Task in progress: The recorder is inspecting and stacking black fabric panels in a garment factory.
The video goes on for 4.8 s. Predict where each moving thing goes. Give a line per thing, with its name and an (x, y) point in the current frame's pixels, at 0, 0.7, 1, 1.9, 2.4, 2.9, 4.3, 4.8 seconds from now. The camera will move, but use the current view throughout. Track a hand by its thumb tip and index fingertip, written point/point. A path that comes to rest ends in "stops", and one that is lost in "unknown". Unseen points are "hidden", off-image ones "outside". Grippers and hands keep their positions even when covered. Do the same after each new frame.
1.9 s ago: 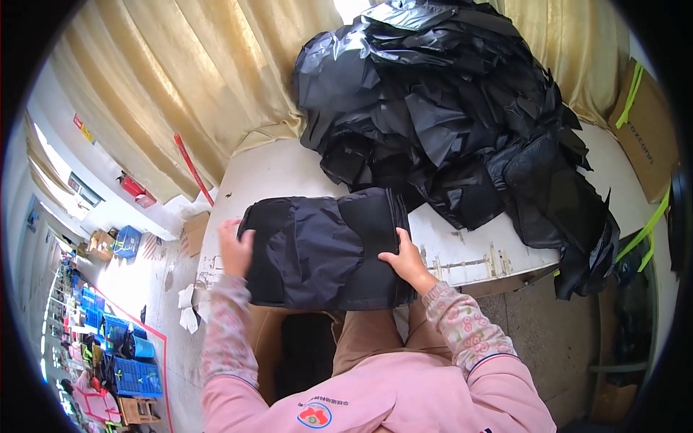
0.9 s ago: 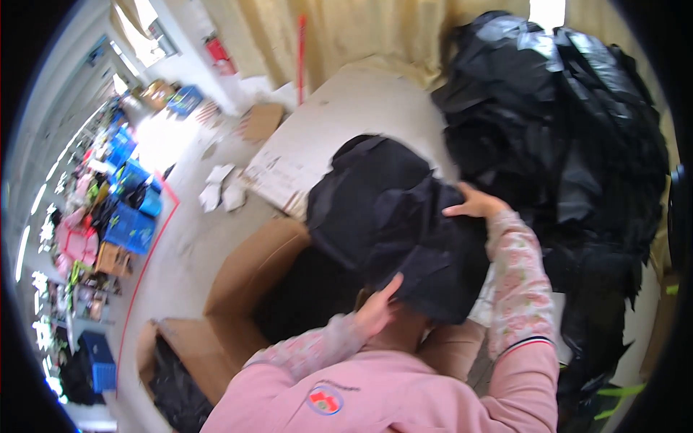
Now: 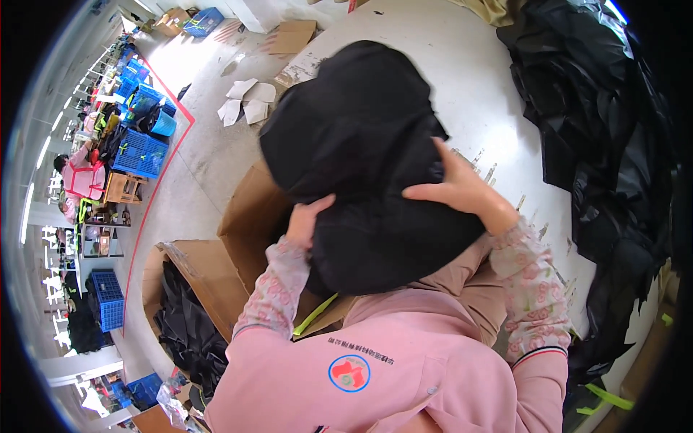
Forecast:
stack of black fabric panels: (363, 173) (307, 218) (334, 214) hidden hidden hidden (468, 279) (468, 279)
black fabric panel with mesh ends: (417, 195) hidden hidden hidden hidden (625, 276) (566, 258) (541, 265)
left hand: (336, 197)/(336, 184) (286, 242)/(288, 238) (314, 238)/(307, 245) (460, 187)/(464, 184) (525, 267)/(526, 267) (606, 284)/(623, 261) (601, 267)/(616, 237) (561, 231)/(560, 224)
right hand: (414, 194)/(433, 141) (311, 220)/(311, 178) (352, 208)/(359, 170) (601, 328)/(607, 330) (594, 348)/(589, 354) (617, 305)/(628, 299) (642, 261)/(634, 253) (607, 318)/(618, 304)

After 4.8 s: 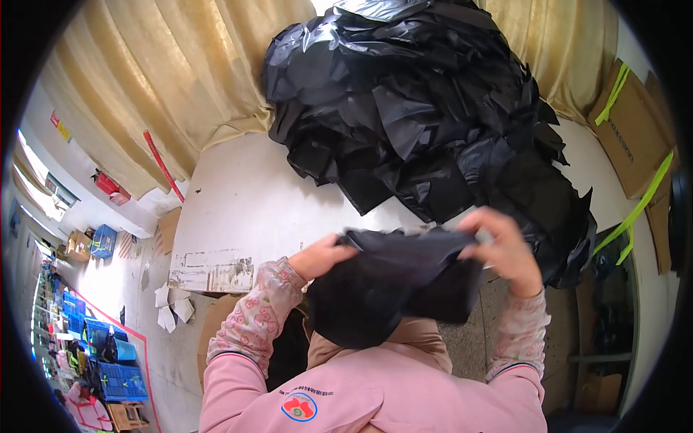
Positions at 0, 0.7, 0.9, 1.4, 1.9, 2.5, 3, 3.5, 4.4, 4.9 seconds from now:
black fabric panel with mesh ends: (390, 279) (393, 271) (377, 281) (350, 281) (349, 289) (362, 186) (326, 239) (329, 210) (331, 246) (320, 244)
left hand: (360, 253)/(365, 246) (372, 224)/(374, 209) (356, 220)/(359, 210) (335, 213)/(346, 199) (353, 230)/(359, 204) (349, 300)/(365, 276) (315, 243)/(346, 257) (213, 226)/(227, 215) (359, 297)/(361, 264) (354, 273)/(351, 241)
right hand: (470, 255)/(469, 233) (399, 249)/(402, 225) (405, 247)/(410, 231) (413, 254)/(422, 236) (423, 256)/(432, 246) (394, 100)/(381, 111) (391, 194)/(396, 189) (450, 194)/(452, 183) (366, 242)/(367, 223) (574, 252)/(586, 257)

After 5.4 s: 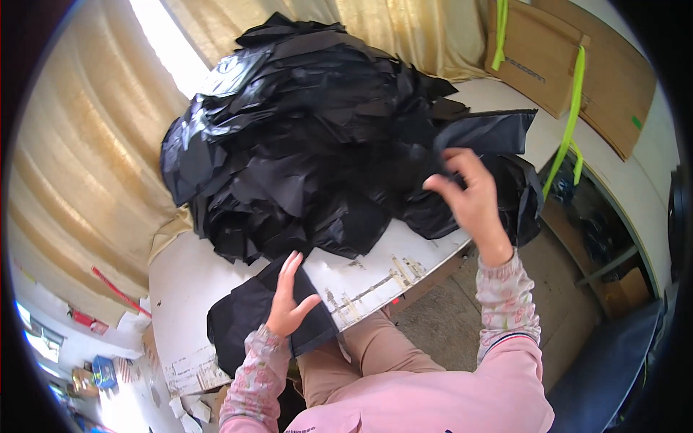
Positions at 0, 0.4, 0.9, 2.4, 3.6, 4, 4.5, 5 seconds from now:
black fabric panel with mesh ends: (455, 146) (328, 226) (306, 281) (303, 329) (286, 284) (300, 281) (282, 313) (304, 300)
left hand: (324, 301)/(302, 258) (291, 258)/(295, 239) (264, 267)/(268, 249) (228, 275)/(229, 256) (290, 306)/(298, 291) (323, 325)/(327, 308) (294, 315)/(312, 303) (218, 331)/(234, 314)
right hand: (433, 188)/(449, 174) (313, 298)/(325, 250) (356, 253)/(356, 257) (328, 312)/(327, 285) (301, 233)/(307, 237) (313, 217)/(322, 223) (312, 248)/(322, 244) (386, 209)/(389, 212)

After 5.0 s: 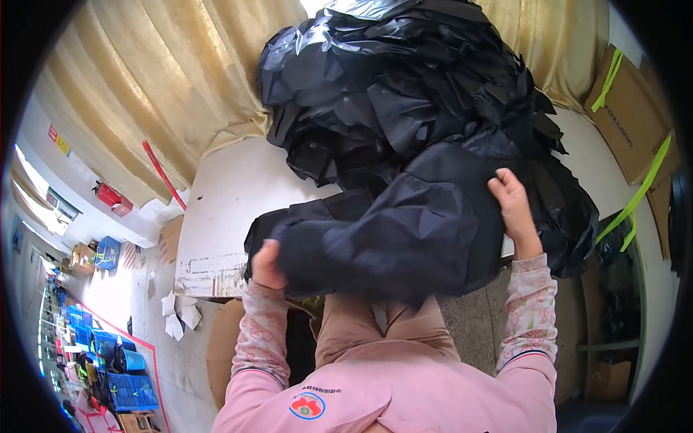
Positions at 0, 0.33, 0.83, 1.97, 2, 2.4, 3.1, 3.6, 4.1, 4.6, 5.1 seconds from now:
black fabric panel with mesh ends: (395, 233) (373, 229) (301, 246) (316, 239) (322, 240) (314, 240) stops
black fabric panel with mesh ends: hidden hidden (522, 190) (522, 190) (522, 190) (522, 190) (504, 192) (462, 242) (475, 238) (409, 218) (440, 300)
left hand: (274, 238)/(297, 226) (255, 230)/(271, 224) (232, 237)/(222, 228) (354, 269)/(364, 254) (348, 258)/(358, 248) (370, 288)/(373, 263) (388, 296)/(384, 257) (420, 235)/(421, 230) (449, 275)/(457, 211) (384, 194)/(391, 176) (402, 303)/(429, 271)
right hand: (486, 182)/(487, 187) (481, 182)/(477, 173) (361, 242)/(370, 224) (388, 262)/(389, 253) (382, 273)/(383, 260) (464, 243)/(462, 233) (486, 224)/(486, 217) (481, 291)/(501, 283) (472, 243)/(471, 231) (429, 241)/(435, 225) (454, 238)/(450, 220)

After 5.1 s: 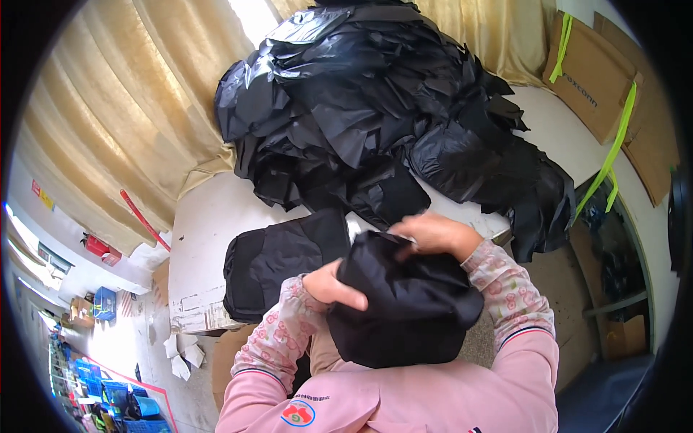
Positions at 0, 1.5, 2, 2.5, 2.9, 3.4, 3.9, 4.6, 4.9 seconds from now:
black fabric panel with mesh ends: (403, 301) (385, 201) (379, 248) (354, 262) (344, 217) (269, 241) (278, 271) (287, 267) (287, 267)
left hand: (363, 309)/(387, 275) (341, 297)/(352, 271) (353, 243)/(379, 235) (277, 321)/(291, 307) (240, 239)/(247, 241) (180, 249)/(184, 254) (342, 328)/(345, 291) (341, 322)/(353, 293) (338, 321)/(352, 293)
right hand: (413, 238)/(406, 221) (440, 130)/(429, 135) (402, 210)/(412, 207) (432, 169)/(438, 175) (441, 195)/(431, 178) (324, 213)/(319, 180) (329, 262)/(343, 260) (339, 259)/(336, 238) (343, 239)/(349, 218)

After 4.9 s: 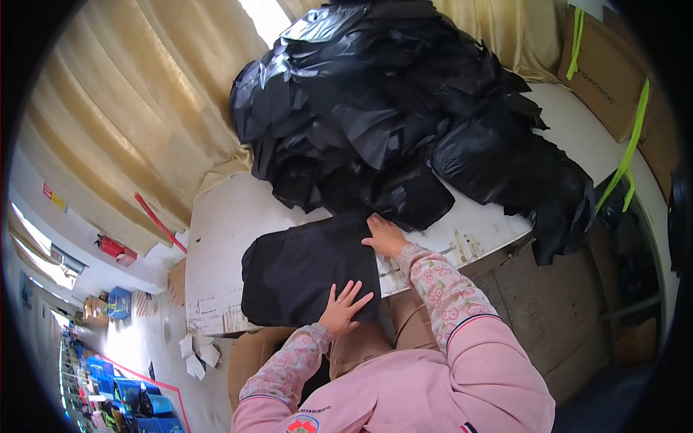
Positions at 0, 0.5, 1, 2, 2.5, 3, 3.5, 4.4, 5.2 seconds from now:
black fabric panel with mesh ends: (412, 197) (405, 196) (403, 207) (358, 220) (423, 304) (392, 270) (382, 260) (336, 252) (381, 216)
left hand: (358, 324)/(373, 296) (367, 319)/(369, 287) (428, 287)/(395, 230) (326, 228)/(329, 216) (375, 319)/(393, 292) (363, 239)/(382, 227) (296, 215)/(306, 208) (374, 271)/(387, 252) (319, 232)/(282, 164)
right hand: (364, 240)/(370, 220) (415, 171)/(417, 165) (417, 125)/(418, 136) (412, 240)/(405, 234) (412, 245)/(416, 232) (388, 254)/(389, 227) (406, 272)/(410, 245) (392, 220)/(408, 229) (386, 214)/(397, 191)

